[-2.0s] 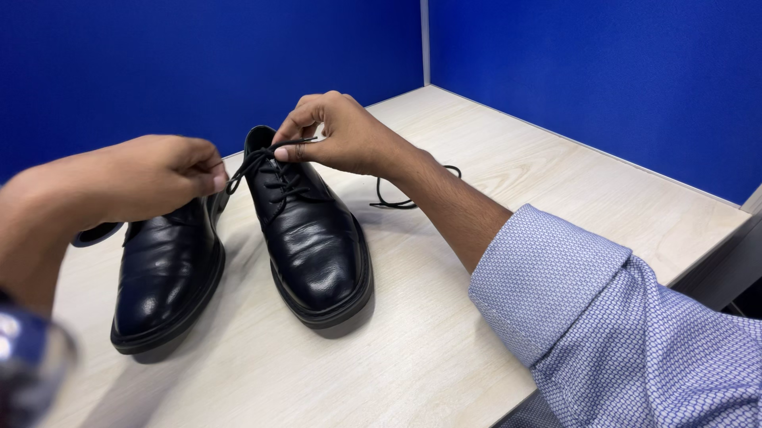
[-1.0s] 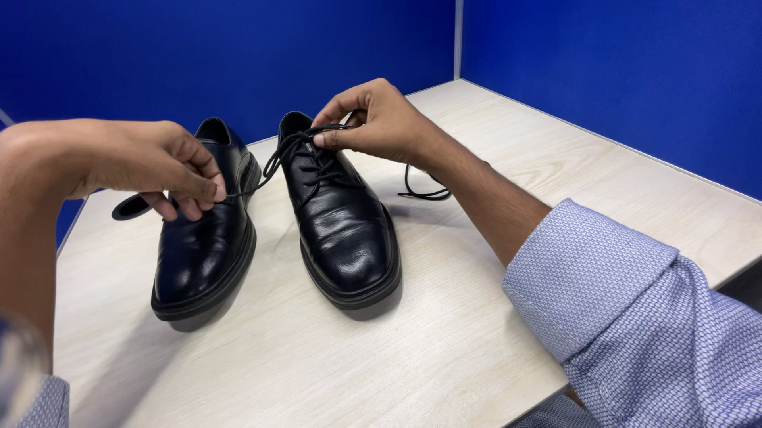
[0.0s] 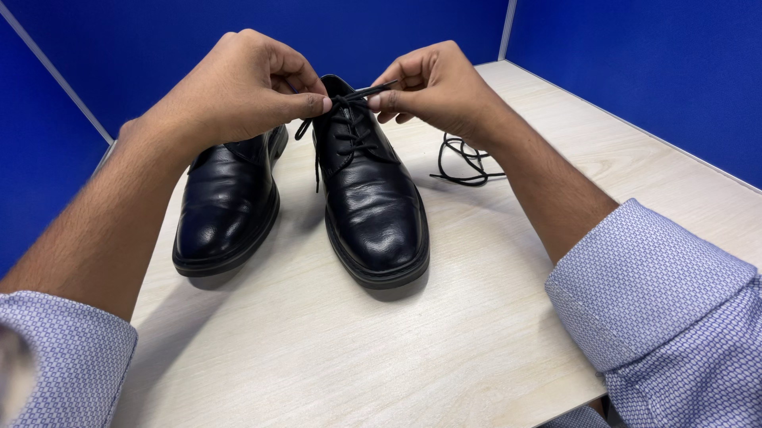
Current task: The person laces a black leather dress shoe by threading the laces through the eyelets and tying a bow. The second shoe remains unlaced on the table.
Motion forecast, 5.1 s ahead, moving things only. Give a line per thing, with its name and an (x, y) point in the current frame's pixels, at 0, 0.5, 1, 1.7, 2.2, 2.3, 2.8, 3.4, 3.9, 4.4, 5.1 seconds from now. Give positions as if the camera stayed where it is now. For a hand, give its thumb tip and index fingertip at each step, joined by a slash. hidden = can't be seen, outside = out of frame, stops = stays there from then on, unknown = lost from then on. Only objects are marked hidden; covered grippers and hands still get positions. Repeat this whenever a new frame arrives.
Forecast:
right hand: (374, 99)/(375, 97) (380, 100)/(381, 97) (382, 100)/(380, 89) (359, 108)/(363, 100) (375, 98)/(376, 103) (373, 97)/(376, 101) (366, 109)/(368, 101) (371, 99)/(380, 104) (371, 97)/(379, 101) (369, 98)/(375, 98) (358, 97)/(373, 101)

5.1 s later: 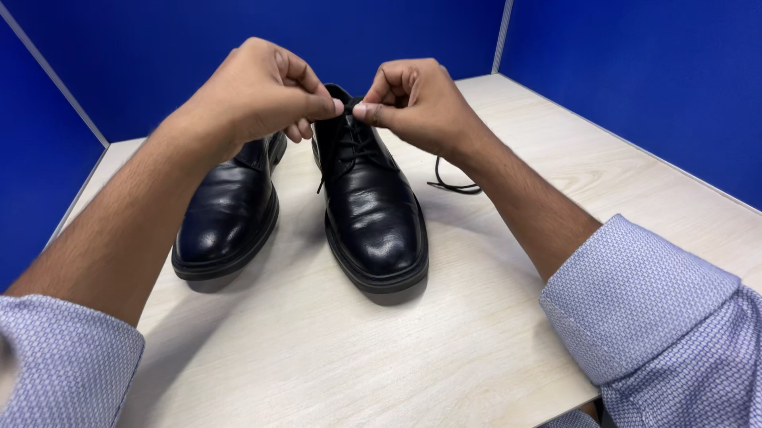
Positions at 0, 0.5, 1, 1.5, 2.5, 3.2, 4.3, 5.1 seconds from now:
black leather dress shoe, laced: (370, 199) (370, 199) (370, 199) (370, 199) (376, 155) (460, 66) (481, 84) (481, 84)
black shoelace with bow: (350, 119) (350, 116) (351, 116) (347, 114) hidden (454, 41) (525, 64) (525, 64)
loose black shoelace: (454, 183) (454, 183) (454, 183) (454, 183) (454, 183) (454, 183) (487, 159) (407, 43)
left hand: (330, 109)/(319, 110) (331, 113)/(316, 115) (332, 114)/(316, 118) (305, 61)/(303, 79) (354, 79)/(349, 95) (445, 9)/outside (505, 108)/(501, 113) (322, 56)/(316, 83)
right hand: (355, 108)/(370, 111) (360, 107)/(385, 114) (362, 107)/(387, 114) (417, 45)/(417, 59) (344, 151)/(394, 104) (452, 123)/(495, 72) (534, 69)/(557, 50) (534, 37)/(524, 52)

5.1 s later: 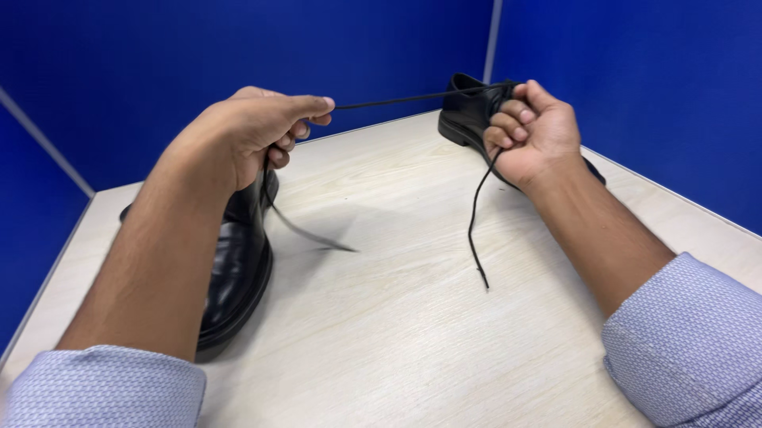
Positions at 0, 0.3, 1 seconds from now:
loose black shoelace: (417, 97) (411, 143) (316, 188)
left hand: (327, 108)/(321, 132) (364, 139)/(372, 156) (300, 156)/(314, 169)
right hand: (531, 75)/(523, 90) (468, 77)/(459, 84) (402, 153)/(397, 170)

